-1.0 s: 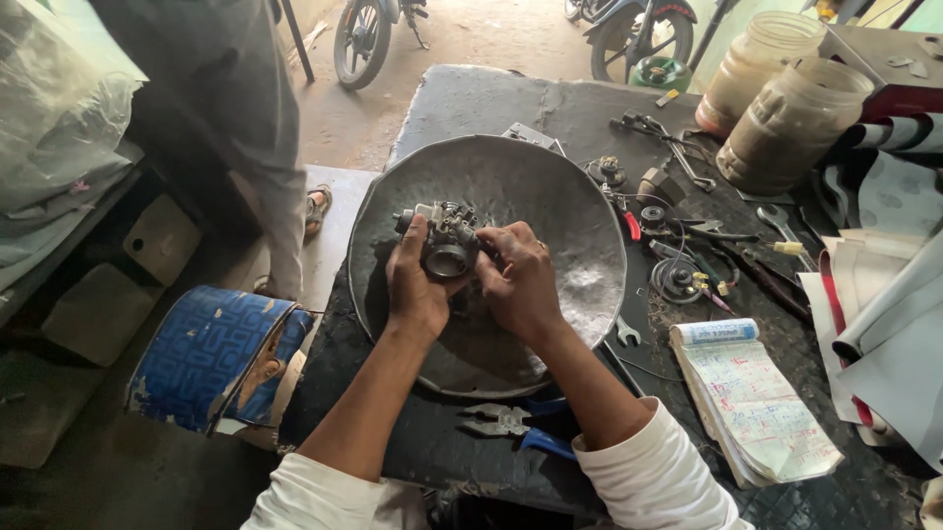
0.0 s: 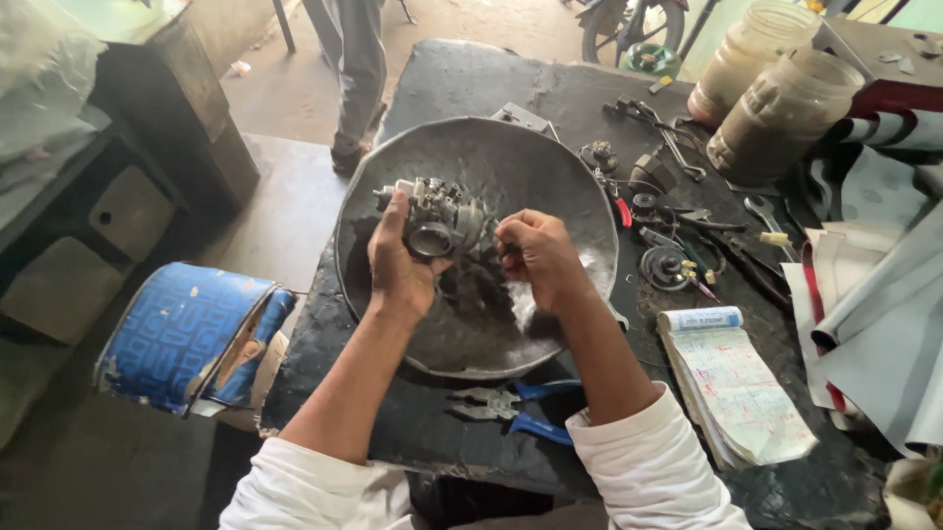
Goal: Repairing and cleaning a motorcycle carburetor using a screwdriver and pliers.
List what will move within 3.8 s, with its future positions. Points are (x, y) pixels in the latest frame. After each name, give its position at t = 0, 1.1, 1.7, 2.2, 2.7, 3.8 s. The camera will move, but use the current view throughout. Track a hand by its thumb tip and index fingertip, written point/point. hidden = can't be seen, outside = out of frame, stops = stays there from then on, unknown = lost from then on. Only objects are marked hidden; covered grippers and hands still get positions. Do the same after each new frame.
metal motorcycle carburetor: (439, 221) (443, 232) (449, 245) (442, 230) (433, 229) (427, 225)
left hand: (396, 195)/(420, 191) (405, 190)/(431, 198) (430, 196)/(443, 219) (400, 190)/(437, 198) (393, 189)/(427, 191) (382, 186)/(413, 194)
right hand: (504, 227)/(503, 229) (481, 229)/(484, 209) (459, 260)/(462, 224) (634, 182)/(633, 178) (643, 376)/(654, 370) (612, 297)/(608, 296)

